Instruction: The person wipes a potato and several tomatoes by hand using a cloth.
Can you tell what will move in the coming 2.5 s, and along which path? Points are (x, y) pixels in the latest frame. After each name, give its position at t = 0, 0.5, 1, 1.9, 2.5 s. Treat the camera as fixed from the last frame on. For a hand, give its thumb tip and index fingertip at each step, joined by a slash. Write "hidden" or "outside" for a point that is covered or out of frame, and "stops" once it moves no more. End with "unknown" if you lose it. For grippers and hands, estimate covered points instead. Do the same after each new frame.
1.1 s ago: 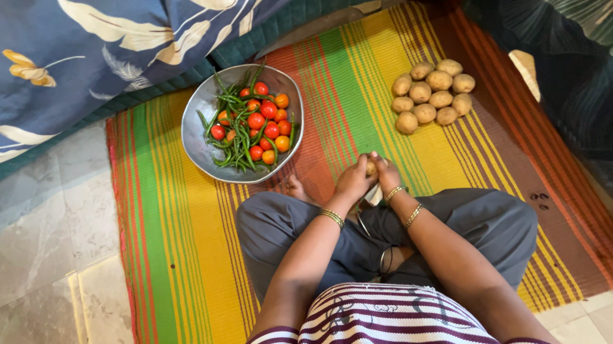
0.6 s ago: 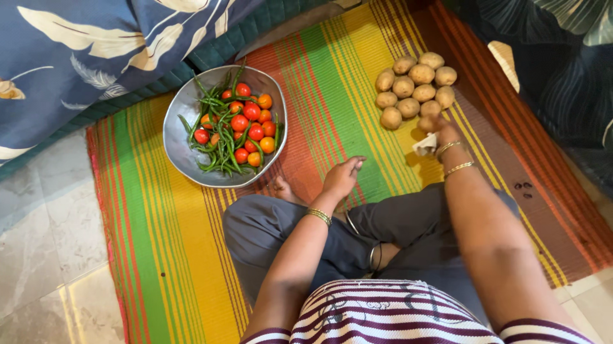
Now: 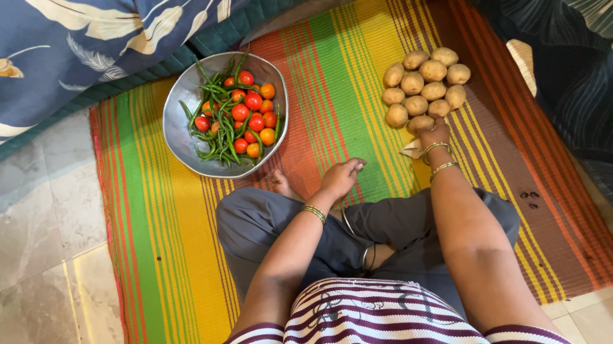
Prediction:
small white cloth: (412, 149) (415, 149) (415, 136) (421, 146) (417, 158)
right hand: (418, 128)/(432, 113) (428, 114)/(434, 114) (424, 119)/(435, 111) (431, 123)/(437, 119) (411, 137)/(412, 136)

